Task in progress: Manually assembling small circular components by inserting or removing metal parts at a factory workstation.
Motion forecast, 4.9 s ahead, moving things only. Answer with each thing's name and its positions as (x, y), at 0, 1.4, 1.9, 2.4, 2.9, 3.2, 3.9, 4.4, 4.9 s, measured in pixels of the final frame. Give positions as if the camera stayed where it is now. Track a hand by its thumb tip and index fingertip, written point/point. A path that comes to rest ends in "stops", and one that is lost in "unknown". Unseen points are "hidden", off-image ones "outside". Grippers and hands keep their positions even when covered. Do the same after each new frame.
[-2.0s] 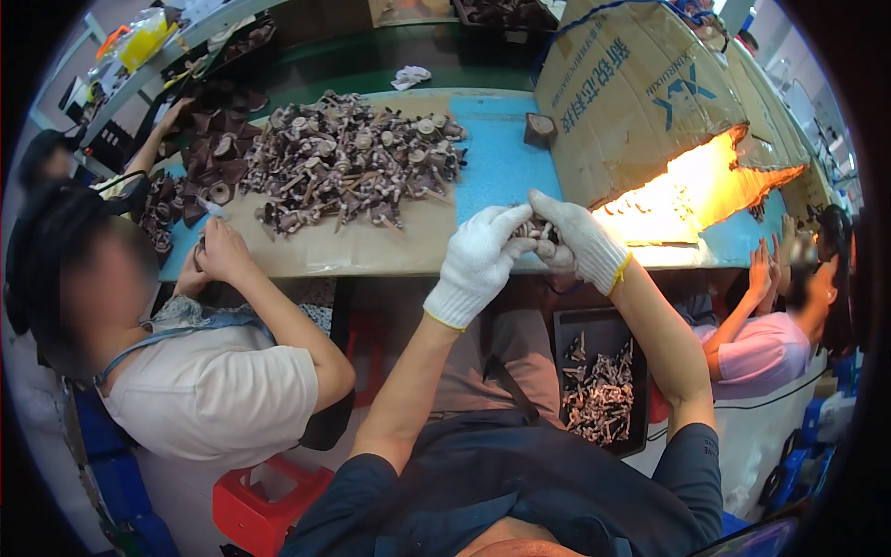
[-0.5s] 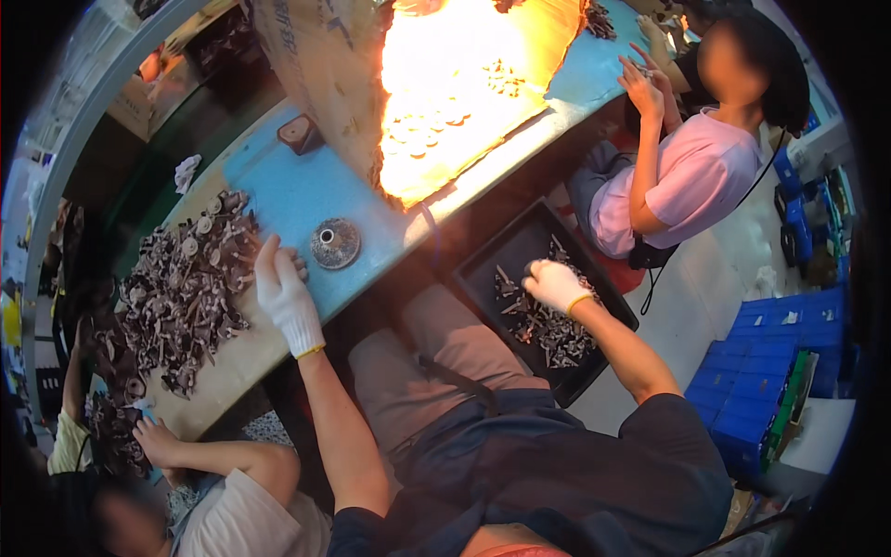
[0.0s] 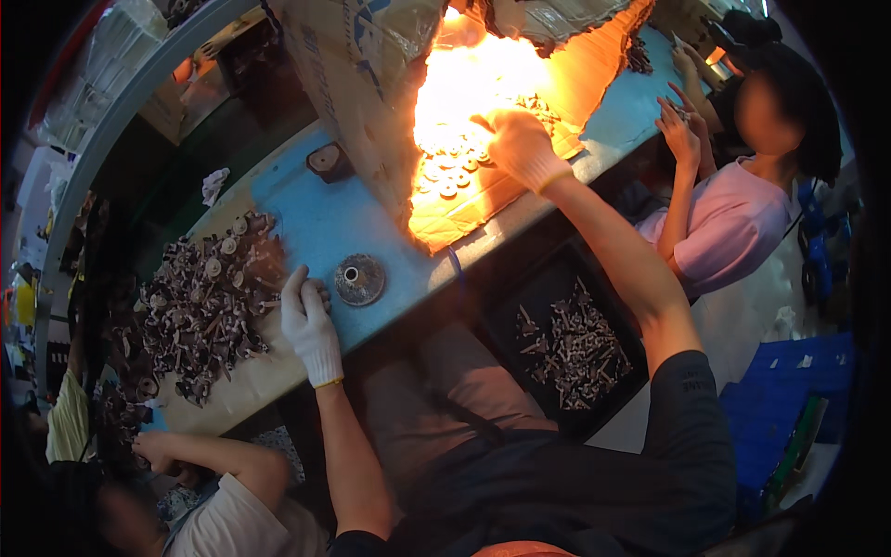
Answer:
small brown figurine: hidden hidden hidden hidden hidden (543, 315) (475, 342) (419, 298) (359, 250)
left hand: (307, 284)/(303, 268) (321, 276)/(317, 260) (317, 275)/(314, 261) (359, 261)/(350, 244) (358, 262)/(344, 243) (338, 272)/(314, 252) (465, 359)/(462, 338) (372, 305)/(350, 283) (379, 271)/(363, 252)
right hand: (481, 131)/(487, 130) (377, 276)/(362, 267) (382, 278)/(363, 264) (578, 304)/(581, 292) (522, 337)/(530, 308) (531, 326)/(549, 302) (481, 360)/(486, 310) (385, 281)/(398, 269) (351, 261)/(378, 234)

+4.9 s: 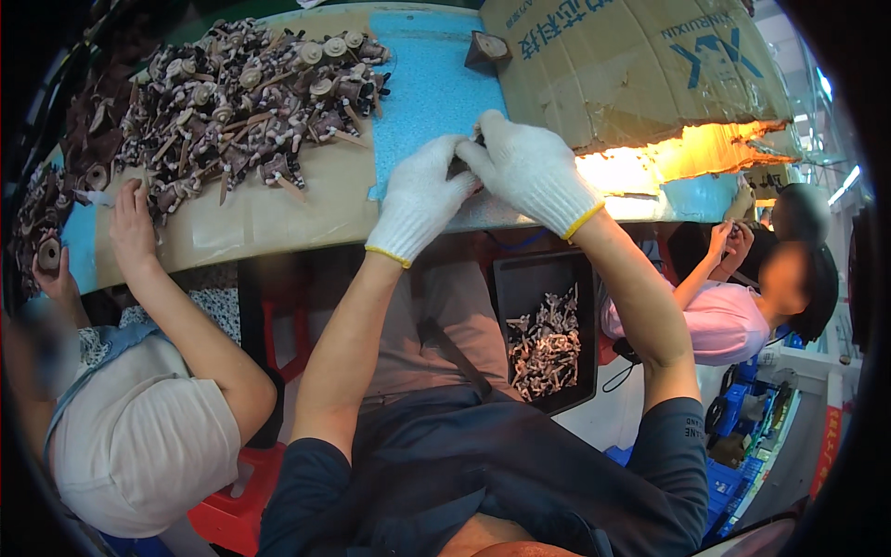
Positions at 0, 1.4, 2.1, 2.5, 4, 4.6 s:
small brown figurine: (475, 141) (389, 62) hidden hidden hidden hidden
left hand: (479, 173)/(464, 145) (391, 66)/(382, 52) (419, 138)/(418, 123) (418, 144)/(424, 131) (417, 161)/(406, 150) (481, 144)/(476, 151)
right hand: (466, 146)/(498, 140) (519, 257)/(519, 229) (561, 303)/(561, 300) (605, 174)/(602, 169) (483, 155)/(486, 137) (534, 225)/(537, 206)

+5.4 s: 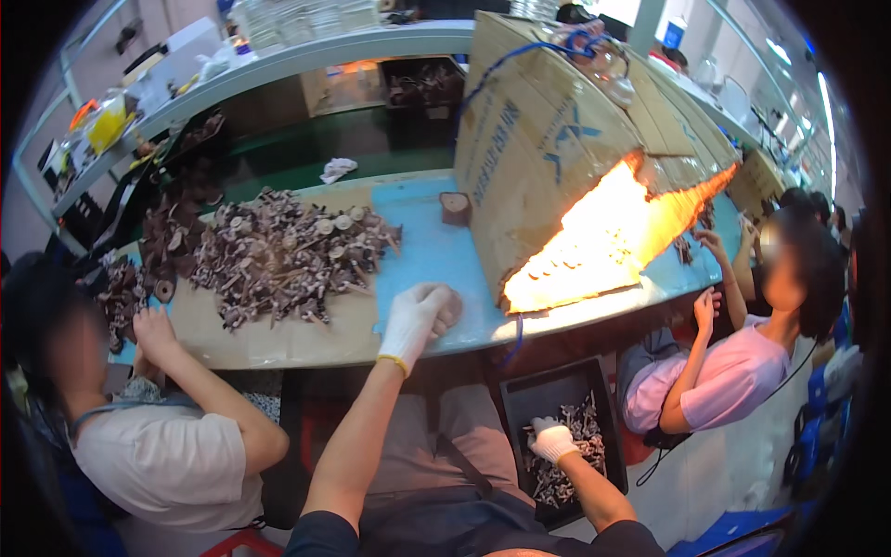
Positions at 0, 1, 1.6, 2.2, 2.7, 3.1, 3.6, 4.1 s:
small brown figurine: (533, 433) (461, 273) (456, 283) (451, 273) (446, 263) (503, 317) (504, 383) (502, 406)
left hand: (446, 289)/(451, 296) (457, 304)/(453, 289) (459, 272)/(451, 262) (451, 288)/(448, 276) (409, 277)/(413, 266) (484, 350)/(485, 330) (503, 378)/(497, 373) (496, 399)/(489, 393)
right hand: (534, 435)/(538, 427) (446, 283)/(468, 269) (458, 312)/(467, 287) (459, 324)/(466, 308) (432, 278)/(448, 266) (494, 321)/(489, 328) (506, 398)/(519, 366) (509, 412)/(521, 391)

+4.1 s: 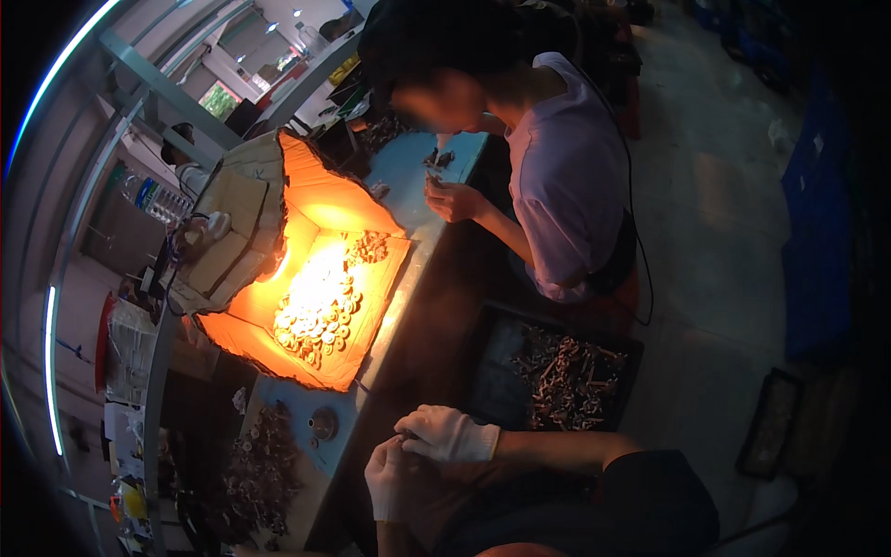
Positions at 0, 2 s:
small brown figurine: (405, 440) (390, 470)
left hand: (393, 442)/(399, 436) (370, 467)/(385, 456)
right hand: (407, 442)/(402, 421) (387, 463)/(382, 452)

